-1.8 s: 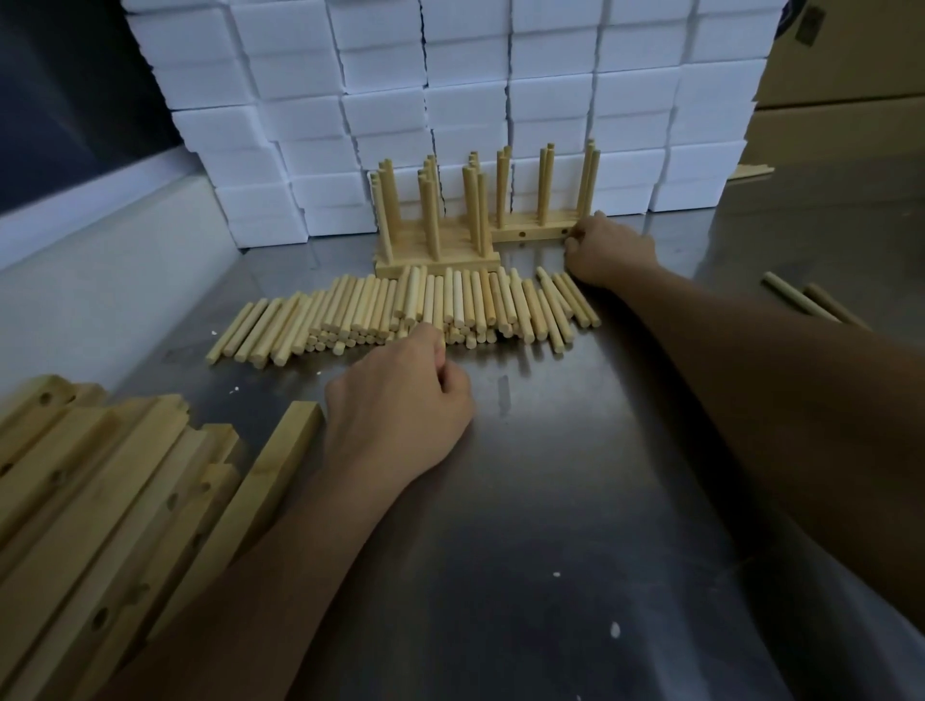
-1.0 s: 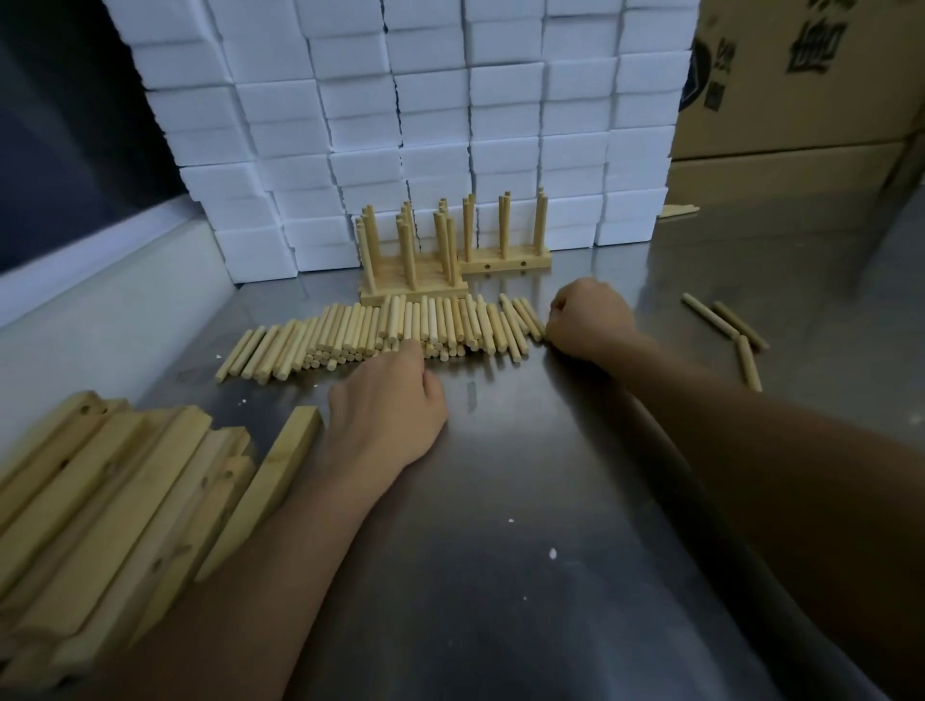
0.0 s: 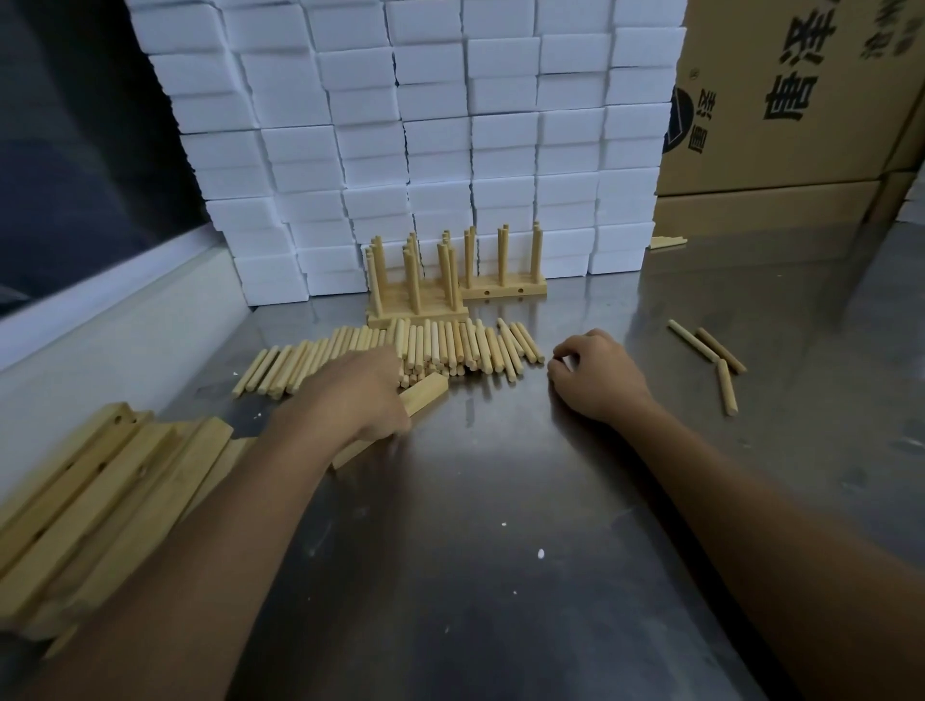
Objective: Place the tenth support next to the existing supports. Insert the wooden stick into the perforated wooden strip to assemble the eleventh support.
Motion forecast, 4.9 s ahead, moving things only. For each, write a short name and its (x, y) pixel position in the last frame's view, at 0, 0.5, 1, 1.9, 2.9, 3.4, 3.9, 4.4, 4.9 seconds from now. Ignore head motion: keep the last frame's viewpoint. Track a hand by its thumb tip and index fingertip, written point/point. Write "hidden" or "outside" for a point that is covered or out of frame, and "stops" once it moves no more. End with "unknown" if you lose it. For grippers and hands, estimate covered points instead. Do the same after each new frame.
perforated wooden strip: (390, 421) (455, 363) (422, 365) (414, 368) (413, 390) (413, 404) (419, 416) stops
wooden dowel stick: hidden hidden hidden hidden (555, 336) (603, 352) (514, 338) (502, 348) (498, 350)
left hand: (399, 420)/(395, 385) (451, 358)/(467, 358) (425, 355)/(444, 355) (418, 348)/(435, 354) (440, 362)/(442, 373) (427, 344)/(441, 356) (440, 346)/(454, 366) (446, 350)/(460, 369) (442, 357)/(459, 374)
right hand: (553, 355)/(554, 348) (550, 356)/(553, 348) (550, 356)/(553, 348) (472, 367)/(490, 356) (592, 320)/(579, 330) (615, 297)/(579, 334) (493, 325)/(482, 337) (478, 339)/(471, 346) (473, 347)/(469, 350)

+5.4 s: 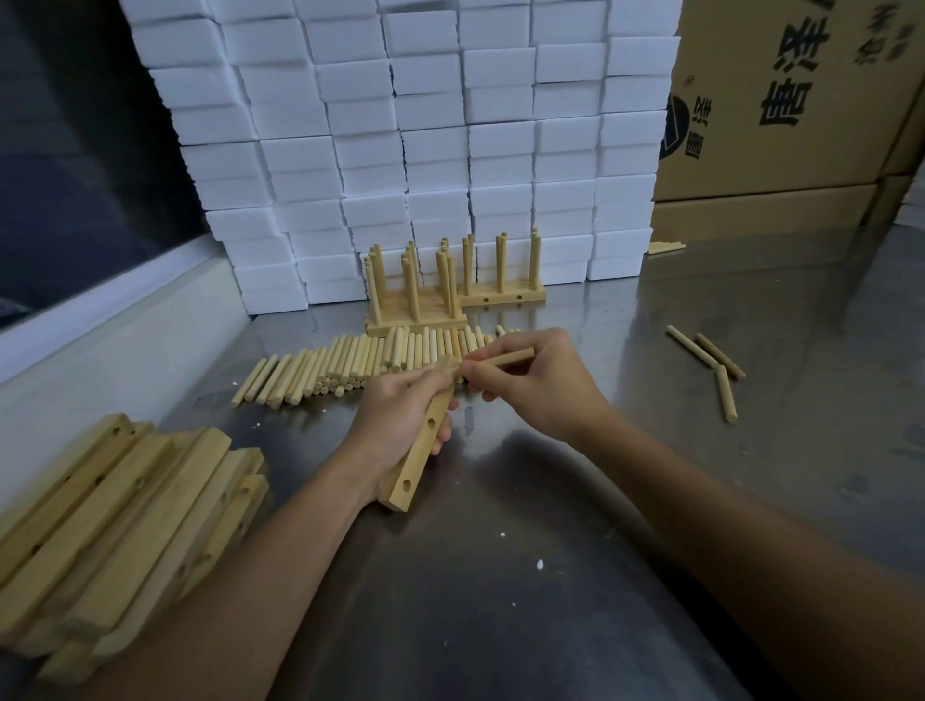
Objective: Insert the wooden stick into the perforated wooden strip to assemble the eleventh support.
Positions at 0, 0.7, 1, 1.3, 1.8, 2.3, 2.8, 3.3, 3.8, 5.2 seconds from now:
perforated wooden strip: (426, 431) (426, 429) (428, 432) (432, 433) (456, 429) (451, 401) (453, 400) (454, 402) (454, 402) (459, 408)
wooden dowel stick: (497, 361) (497, 371) (491, 374) (494, 371) (476, 336) (408, 327) (405, 328) (411, 325) (413, 325) (427, 323)
wooden dowel stick: hidden hidden hidden hidden hidden (526, 346) (539, 348) (553, 363) (568, 330) (489, 367)
left hand: (447, 367)/(464, 384) (439, 373)/(460, 369) (448, 370)/(460, 410) (451, 376)/(463, 410) (455, 380)/(474, 383) (429, 369)/(444, 371) (437, 378)/(448, 370) (439, 378)/(452, 370) (440, 379)/(453, 371) (447, 380)/(463, 375)
right hand: (467, 364)/(465, 364) (461, 359)/(467, 374) (453, 371)/(475, 381) (465, 372)/(470, 373) (466, 352)/(460, 355) (521, 367)/(526, 343) (534, 366)/(544, 359) (563, 368)/(575, 384) (568, 360)/(565, 335) (482, 350)/(472, 375)

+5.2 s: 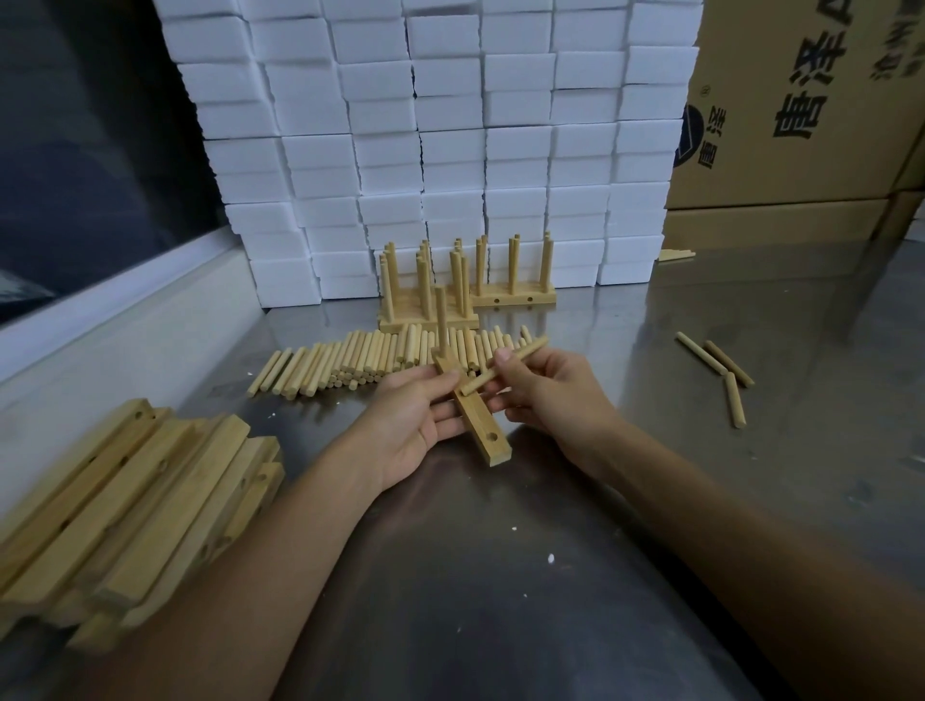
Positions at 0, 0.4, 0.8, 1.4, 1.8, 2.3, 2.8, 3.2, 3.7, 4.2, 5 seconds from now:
wooden dowel stick: (442, 321) (456, 323) (456, 323) (455, 322) (445, 321) (445, 321) (444, 319) (444, 320) (431, 317) (423, 314) (429, 321)
wooden dowel stick: (503, 366) (483, 358) (480, 361) (478, 355) (468, 353) (468, 353) (467, 351) (467, 351) (459, 343) (455, 342) (460, 348)
wooden dowel stick: hidden hidden hidden hidden (541, 352) (553, 365) (563, 372) (574, 362) (563, 346) (565, 337) (491, 375)
left hand: (461, 376)/(476, 372) (466, 378)/(482, 370) (464, 381)/(480, 372) (463, 383)/(479, 374) (456, 380)/(471, 375) (456, 379)/(471, 375) (455, 379)/(472, 375) (455, 377)/(472, 374) (447, 372)/(462, 369) (441, 367)/(453, 363) (444, 372)/(461, 370)
right hand: (497, 349)/(486, 372) (469, 363)/(474, 372) (456, 363)/(480, 379) (456, 373)/(475, 384) (537, 355)/(538, 363) (565, 365)/(572, 402) (569, 392)/(568, 368) (537, 337)/(561, 359) (565, 345)/(563, 337) (553, 333)/(545, 336) (471, 379)/(490, 385)

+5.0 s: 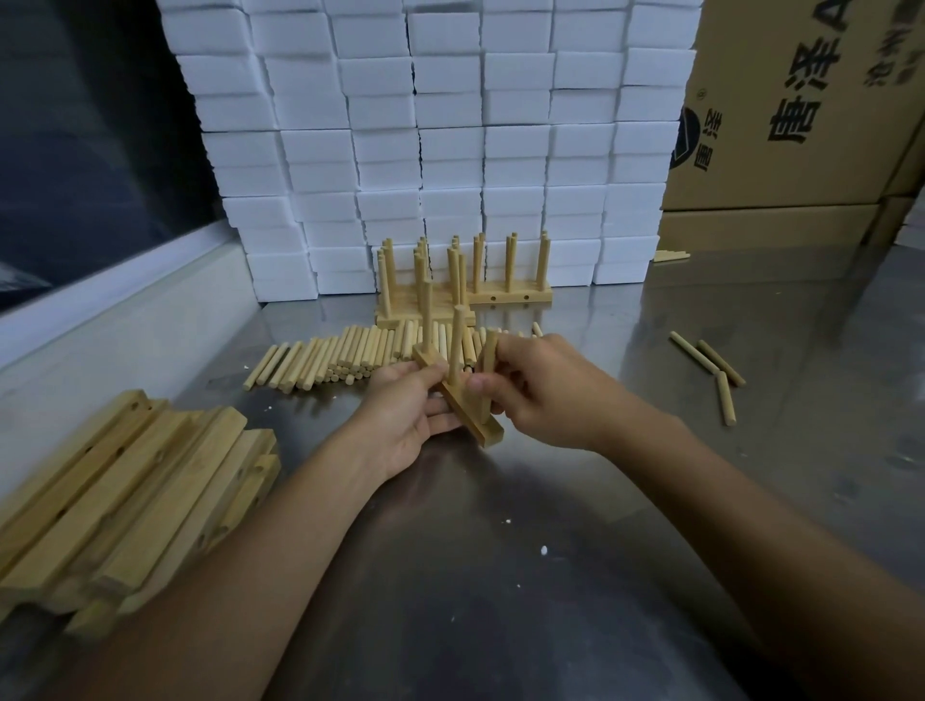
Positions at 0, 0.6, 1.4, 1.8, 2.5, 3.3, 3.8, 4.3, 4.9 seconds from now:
perforated wooden strip: (457, 393) (457, 400) (459, 403) (459, 402) (460, 402) (481, 367) (551, 336) (538, 309) (513, 302)
wooden dowel stick: (426, 317) (425, 320) (430, 321) (429, 322) (435, 320) (449, 307) (526, 279) (506, 274) (481, 270)
wooden dowel stick: (457, 344) (453, 352) (459, 358) (459, 357) (464, 351) (496, 323) (567, 295) (542, 276) (518, 271)
wooden dowel stick: (487, 370) (479, 379) (490, 390) (487, 392) (495, 386) (551, 339) (613, 312) (580, 278) (554, 271)
left hand: (441, 368)/(457, 366) (440, 376)/(454, 370) (434, 386)/(453, 375) (435, 382)/(451, 374) (442, 379)/(455, 371) (452, 361)/(459, 361) (447, 381)/(451, 386) (451, 381)/(451, 385) (457, 382)/(454, 385)
right hand: (468, 374)/(486, 380) (456, 390)/(486, 400) (470, 403)/(488, 407) (469, 399)/(492, 409) (471, 394)/(490, 414) (529, 382)/(536, 379) (591, 350)/(592, 351) (581, 310)/(579, 311) (559, 303)/(559, 297)

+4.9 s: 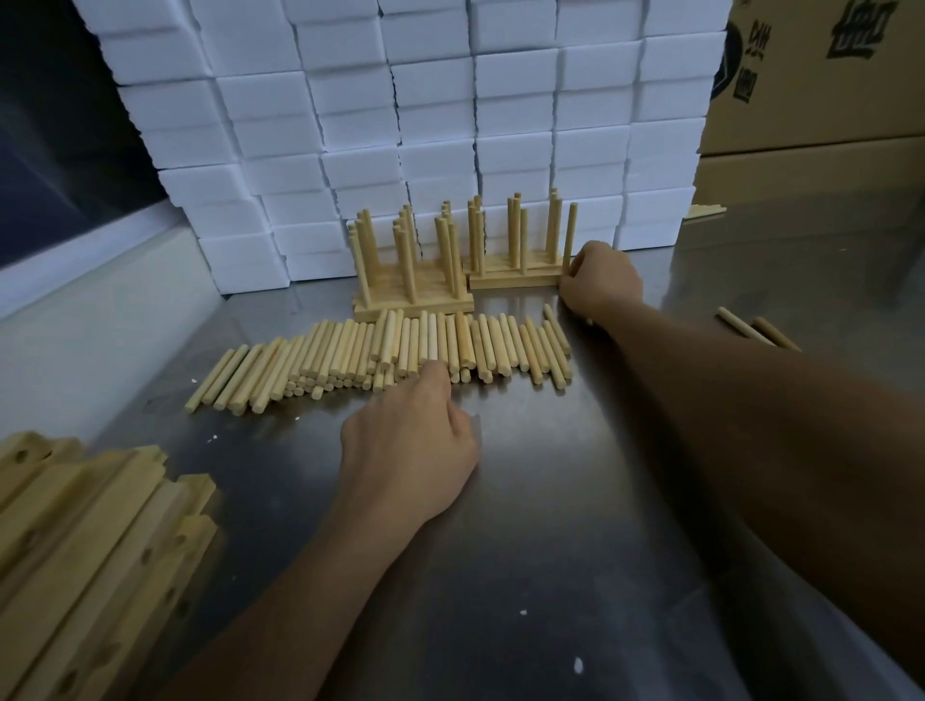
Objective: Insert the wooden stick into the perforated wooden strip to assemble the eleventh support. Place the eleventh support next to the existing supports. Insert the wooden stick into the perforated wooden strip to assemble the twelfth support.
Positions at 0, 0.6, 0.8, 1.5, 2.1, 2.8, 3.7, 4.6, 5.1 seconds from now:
perforated wooden strip: (116, 585) (116, 585) (116, 585) (116, 585) (116, 585) (251, 531) (431, 449) (456, 420) (459, 423)
left hand: (450, 394)/(447, 399) (442, 394)/(441, 402) (442, 393)/(441, 402) (444, 400)/(423, 400) (279, 480)/(273, 419) (309, 469)/(298, 412) (465, 366)/(438, 390) (452, 365)/(489, 369) (457, 367)/(491, 372)
right hand: (576, 277)/(575, 270) (575, 299)/(567, 301) (582, 315)/(577, 322) (591, 360)/(588, 356) (590, 362)/(589, 354) (589, 363)/(586, 355) (591, 362)/(585, 359) (540, 376)/(563, 365) (549, 362)/(577, 383)

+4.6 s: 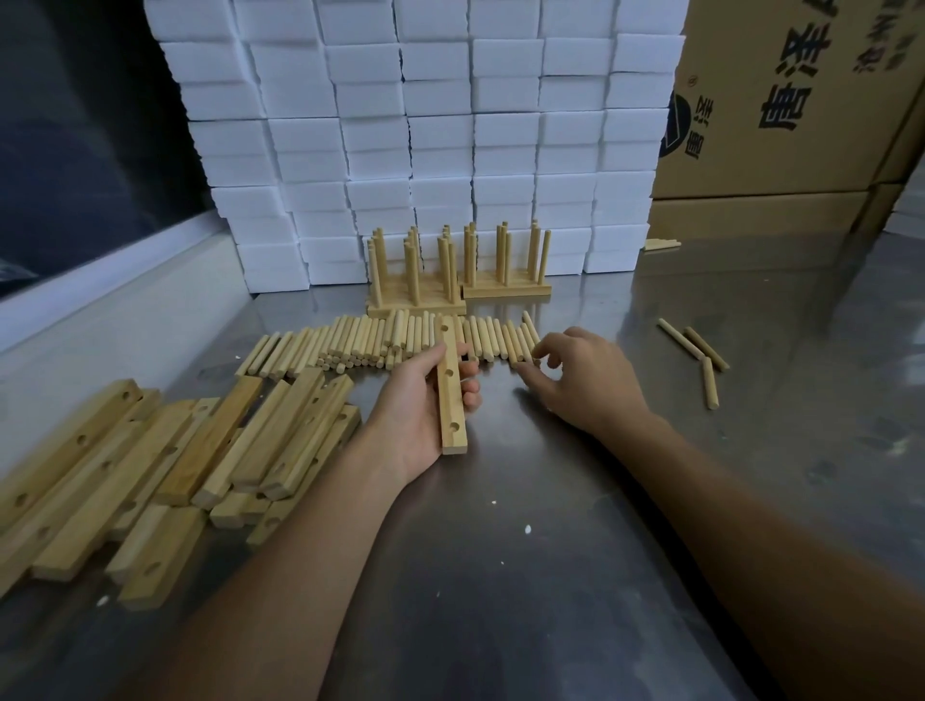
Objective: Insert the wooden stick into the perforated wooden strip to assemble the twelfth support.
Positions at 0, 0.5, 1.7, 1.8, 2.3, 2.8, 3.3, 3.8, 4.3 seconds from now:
perforated wooden strip: (451, 384) (453, 386) (451, 387) (450, 387) (455, 392) (472, 385) (476, 390) stops
left hand: (450, 344)/(477, 350) (453, 346)/(478, 351) (472, 352)/(476, 356) (472, 354)/(476, 356) (477, 358)/(482, 359) (484, 351)/(497, 332) (500, 360)/(500, 328) (507, 378)/(511, 329) (499, 376)/(505, 332)
right hand: (515, 359)/(533, 354) (523, 351)/(544, 369) (549, 324)/(538, 334) (552, 322)/(540, 333) (487, 362)/(487, 368) (508, 328)/(509, 333) (513, 341)/(517, 344) (523, 352)/(529, 355) (519, 357)/(517, 362)

